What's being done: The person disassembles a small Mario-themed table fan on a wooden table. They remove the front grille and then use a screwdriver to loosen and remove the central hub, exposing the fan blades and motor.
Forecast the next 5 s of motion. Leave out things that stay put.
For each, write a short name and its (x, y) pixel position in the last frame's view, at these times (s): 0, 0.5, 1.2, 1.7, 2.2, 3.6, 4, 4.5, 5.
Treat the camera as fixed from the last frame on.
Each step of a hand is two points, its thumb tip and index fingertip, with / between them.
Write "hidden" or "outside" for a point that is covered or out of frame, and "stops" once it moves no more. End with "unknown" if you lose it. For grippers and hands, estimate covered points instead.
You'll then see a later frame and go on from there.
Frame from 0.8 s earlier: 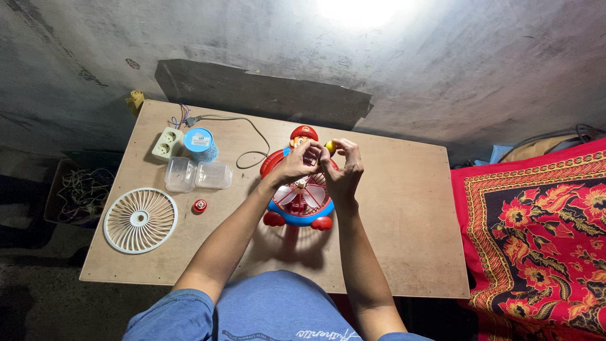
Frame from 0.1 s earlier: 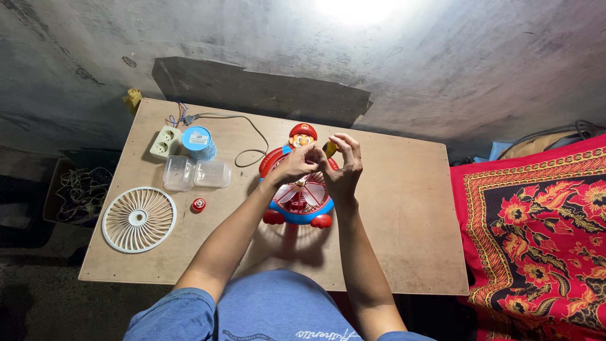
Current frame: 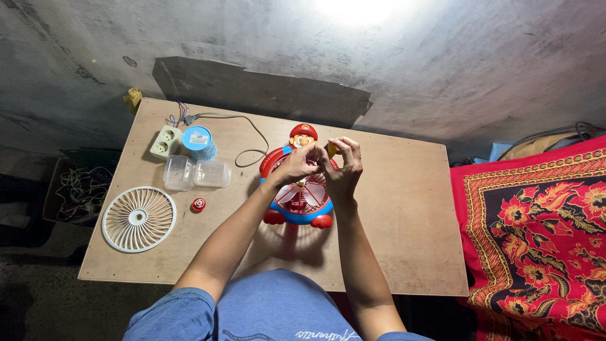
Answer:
yellow and black screwdriver: (329, 152) (329, 153) (329, 151) (322, 153) (319, 154) (299, 151) (297, 150) (293, 159) (299, 159)
left hand: (323, 168)/(322, 157) (319, 168)/(329, 161) (311, 172)/(314, 155) (293, 184)/(297, 176) (295, 186)/(298, 178) (292, 185)/(297, 178) (290, 186)/(298, 178) (296, 178)/(301, 175) (302, 177)/(300, 173)
right hand: (322, 149)/(331, 138) (329, 153)/(332, 132) (327, 150)/(339, 133) (326, 153)/(336, 134) (322, 153)/(330, 136) (300, 164)/(307, 148) (305, 161)/(296, 142) (296, 171)/(291, 151) (287, 160)/(294, 139)

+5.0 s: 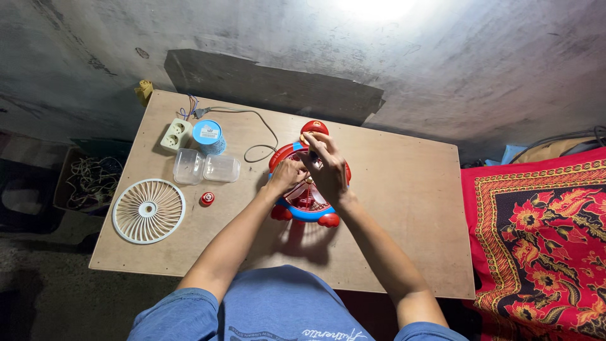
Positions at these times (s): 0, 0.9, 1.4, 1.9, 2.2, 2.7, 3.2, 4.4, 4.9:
yellow and black screwdriver: (311, 154) (321, 152) (321, 150) (321, 151) (323, 152) (319, 151) (324, 151) (327, 151) (329, 154)
left hand: (310, 173)/(309, 169) (321, 163)/(322, 151) (326, 163)/(319, 139) (319, 160)/(324, 146) (327, 160)/(321, 143) (316, 161)/(323, 152) (327, 165)/(321, 144) (320, 165)/(329, 144) (324, 165)/(324, 146)
right hand: (298, 155)/(306, 134) (321, 156)/(320, 129) (316, 148)/(323, 136) (331, 149)/(323, 131) (313, 144)/(325, 137) (318, 150)/(316, 134) (317, 145)/(328, 138) (328, 150)/(331, 135) (323, 147)/(334, 140)

